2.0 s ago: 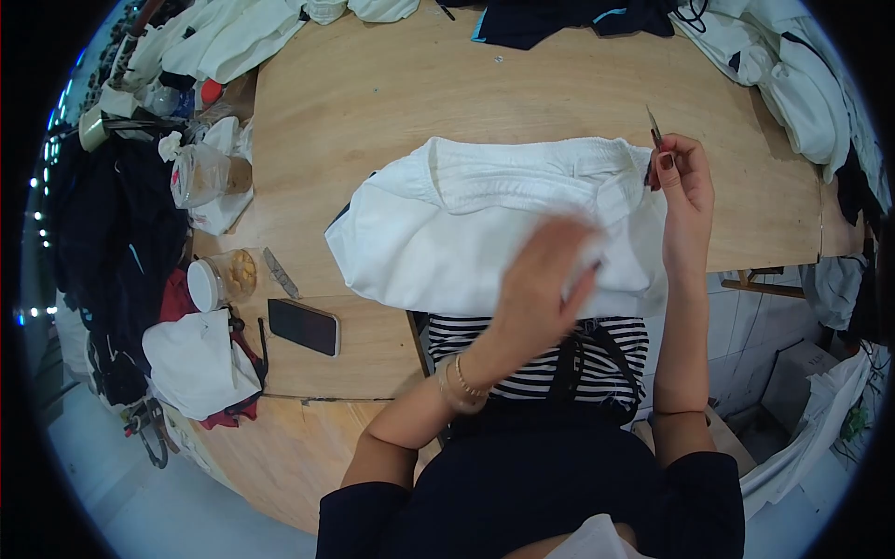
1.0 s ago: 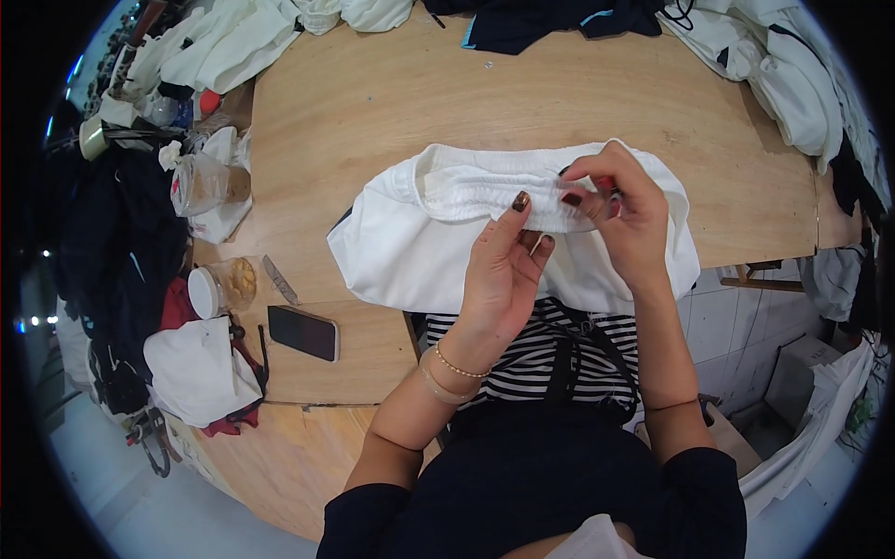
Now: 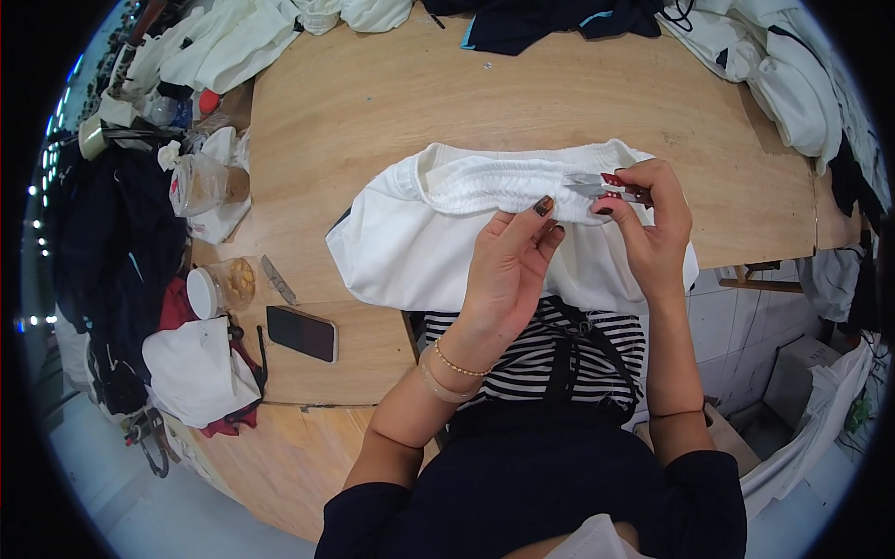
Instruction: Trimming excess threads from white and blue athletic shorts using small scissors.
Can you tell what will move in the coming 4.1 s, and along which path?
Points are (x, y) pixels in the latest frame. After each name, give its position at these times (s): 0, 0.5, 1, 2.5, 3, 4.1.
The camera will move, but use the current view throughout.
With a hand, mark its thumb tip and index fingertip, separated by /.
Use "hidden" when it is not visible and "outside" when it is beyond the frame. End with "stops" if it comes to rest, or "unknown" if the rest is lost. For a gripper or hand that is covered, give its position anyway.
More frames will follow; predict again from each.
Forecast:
white shorts with navy stripes: (503, 226) (504, 228) (501, 230) (516, 215) (526, 215) (511, 225)
small red thread snips: (604, 189) (591, 189) (595, 183) (708, 133) (760, 132) (684, 146)
left hand: (534, 203)/(541, 201) (540, 209)/(536, 197) (546, 221)/(547, 212) (326, 177)/(342, 163) (279, 198)/(299, 175) (500, 164)/(504, 152)
right hand: (596, 199)/(621, 182) (586, 200)/(610, 184) (590, 190)/(607, 175) (684, 128)/(678, 124) (741, 142)/(727, 123) (668, 153)/(664, 139)

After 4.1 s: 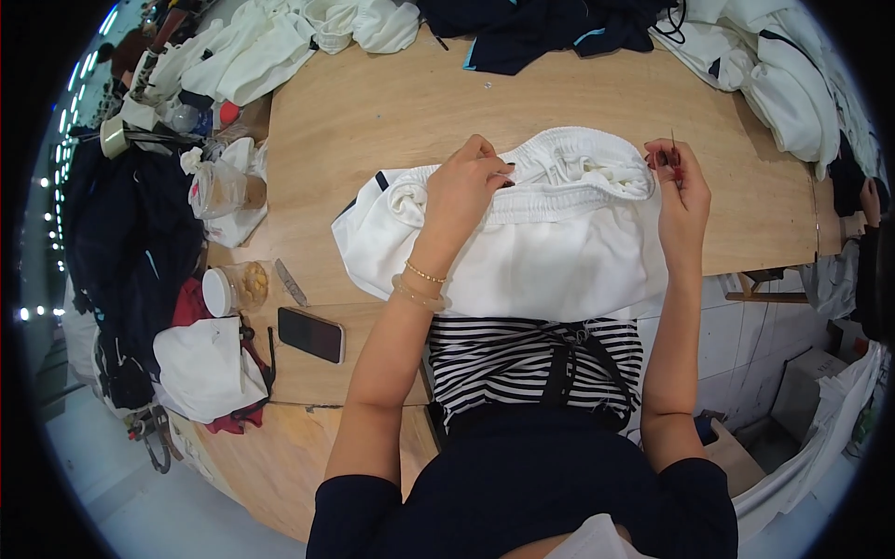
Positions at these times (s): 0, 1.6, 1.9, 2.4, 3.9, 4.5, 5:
small red thread snips: (674, 157) (654, 173) (591, 199) (617, 185) (635, 153) (522, 151) (504, 151)
left hand: (502, 178)/(505, 166) (482, 253)/(471, 226) (496, 243)/(494, 225) (327, 455)/(380, 461) outside (472, 174)/(475, 162) (490, 177)/(484, 158)
right hand: (659, 164)/(654, 151) (640, 171)/(643, 178) (578, 202)/(582, 197) (592, 196)/(593, 195) (612, 161)/(605, 161) (516, 168)/(514, 160) (507, 166)/(507, 156)

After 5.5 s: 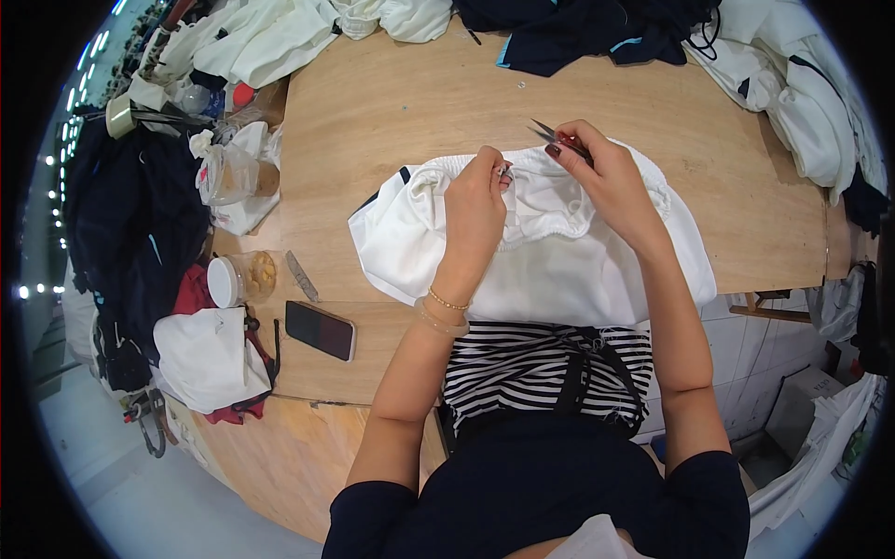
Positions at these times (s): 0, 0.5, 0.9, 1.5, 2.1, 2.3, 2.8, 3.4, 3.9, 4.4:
white shorts with navy stripes: (531, 240) (530, 242) (530, 241) (532, 239) (537, 236) (555, 239) (561, 241) (568, 247) (568, 247) (543, 236)
small red thread snips: (559, 140) (541, 165) (540, 164) (538, 167) (665, 146) (647, 141) (651, 144) (655, 164) (639, 162) (661, 147)
left hand: (497, 167)/(499, 167) (499, 161)/(500, 162) (496, 161)/(500, 159) (498, 161)/(501, 161) (602, 193)/(604, 168) (613, 182)/(619, 149) (606, 164)/(611, 152) (593, 148)/(598, 152) (600, 147)/(601, 150) (618, 281)/(630, 267)
right hand: (555, 152)/(560, 145) (547, 175)/(554, 162) (546, 174)/(553, 161) (548, 175)/(552, 163) (649, 158)/(649, 157) (635, 164)/(630, 164) (638, 157)/(626, 154) (659, 168)/(668, 161) (643, 173)/(656, 164) (645, 150)/(654, 149)

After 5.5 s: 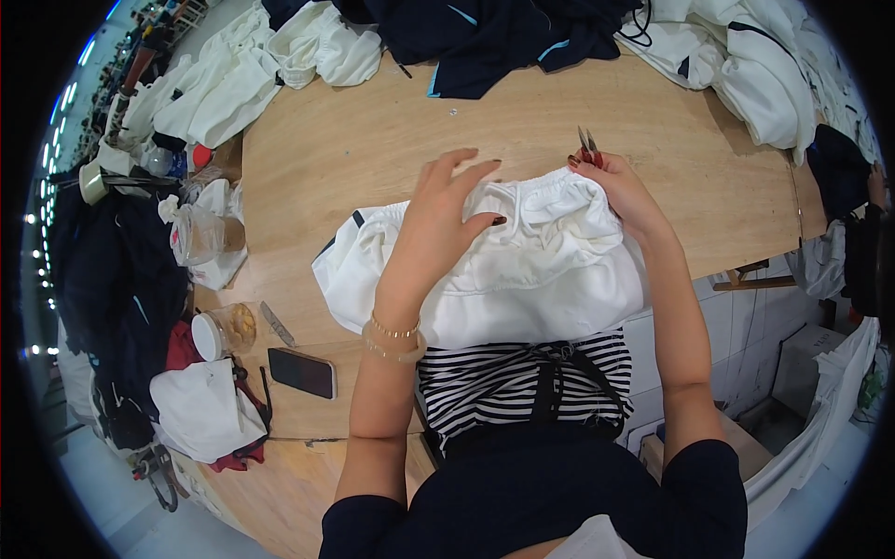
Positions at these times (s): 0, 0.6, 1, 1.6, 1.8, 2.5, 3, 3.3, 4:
white shorts with navy stripes: (487, 263) (506, 263) (509, 264) (507, 261) (505, 263) (504, 262) (505, 257) (496, 260) (516, 263)
small red thread snips: (590, 151) (550, 173) (595, 156) (577, 193) (554, 200) (544, 198) (671, 153) (618, 185) (652, 200)
left hand: (488, 199)/(500, 176) (508, 210)/(502, 191) (532, 204)/(526, 189) (507, 177)/(509, 175) (514, 168)/(516, 166) (513, 165)/(514, 162) (546, 201)/(537, 207) (589, 262)/(580, 240) (592, 231)/(591, 214)
right hand: (573, 163)/(566, 169) (552, 191)/(537, 197) (576, 171)/(560, 168) (562, 194)/(583, 193) (549, 208)/(570, 208) (539, 201)/(558, 207) (661, 161)/(651, 164) (607, 193)/(594, 203) (639, 206)/(622, 206)

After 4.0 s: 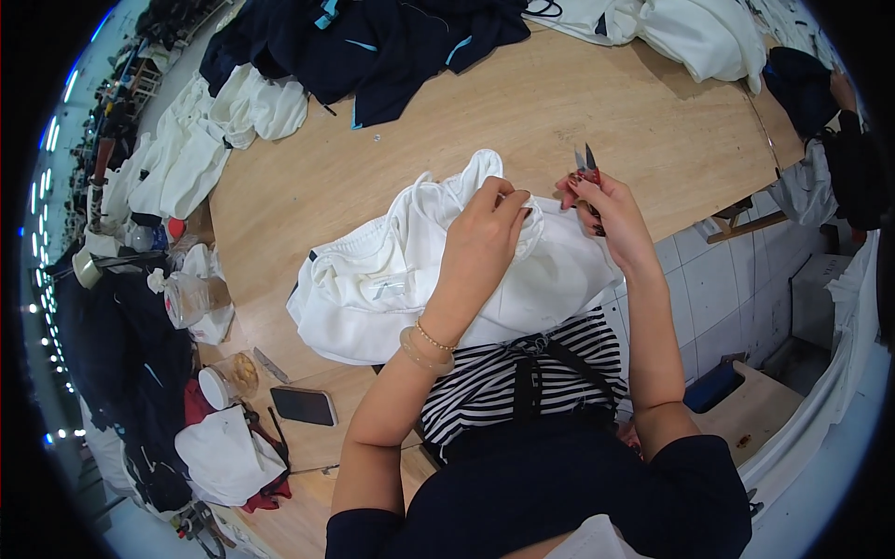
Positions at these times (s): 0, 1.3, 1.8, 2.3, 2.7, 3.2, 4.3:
white shorts with navy stripes: (450, 268) (452, 269) (431, 271) (437, 281) (429, 289) (413, 284) (218, 106)
small red thread snips: (589, 170) (564, 195) (522, 121) (630, 168) (580, 177) (530, 183) hidden
left hand: (528, 219)/(524, 202) (525, 227)/(514, 228) (489, 242)/(485, 230) (277, 309)/(287, 300) (306, 291)/(318, 282) (339, 265)/(358, 276) (137, 217)/(118, 204)
right hand: (576, 180)/(560, 185) (563, 199)/(567, 200) (513, 125)/(516, 132) (611, 173)/(604, 189) (568, 184)/(565, 203) (527, 195)/(529, 207) outside

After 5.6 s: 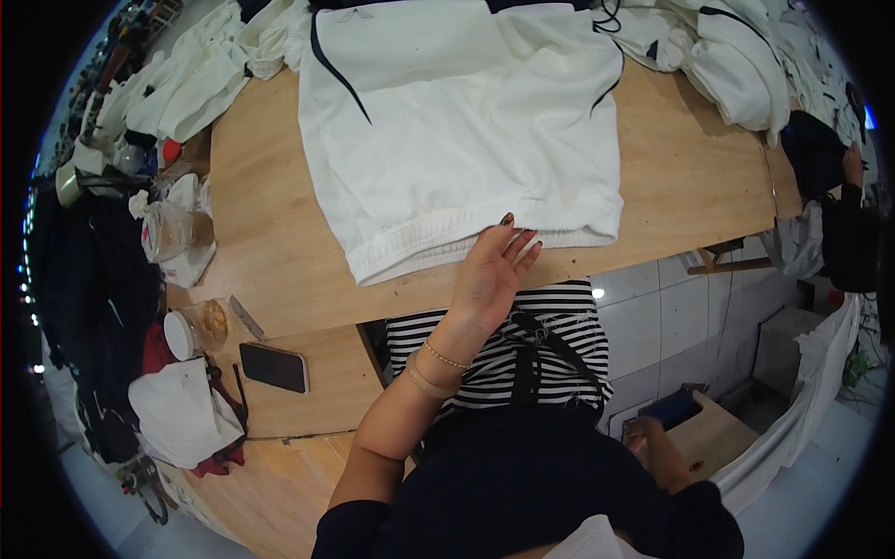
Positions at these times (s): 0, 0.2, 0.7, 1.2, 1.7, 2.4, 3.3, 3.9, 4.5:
white shorts with navy stripes: (464, 140) (493, 135) (478, 145) (479, 145) (498, 147) (541, 136) (505, 172) (486, 178) (467, 179)
small red thread snips: hidden hidden (666, 258) (616, 228) (597, 243) (743, 189) (676, 178) (680, 184) (630, 172)
left hand: (509, 225)/(516, 221) (534, 217)/(536, 216) (523, 228)/(532, 214) (545, 242)/(574, 227) (327, 96)/(304, 75) (296, 106)/(289, 103) (293, 250)/(284, 219) (280, 257)/(263, 225) (492, 223)/(492, 199)
right hand: (635, 414)/(632, 407) (620, 397)/(621, 399) (649, 258)/(647, 247) (605, 209)/(603, 190) (575, 247)/(559, 233) (698, 197)/(695, 160) (643, 179)/(644, 143) (648, 186)/(658, 142) (604, 174)/(591, 140)

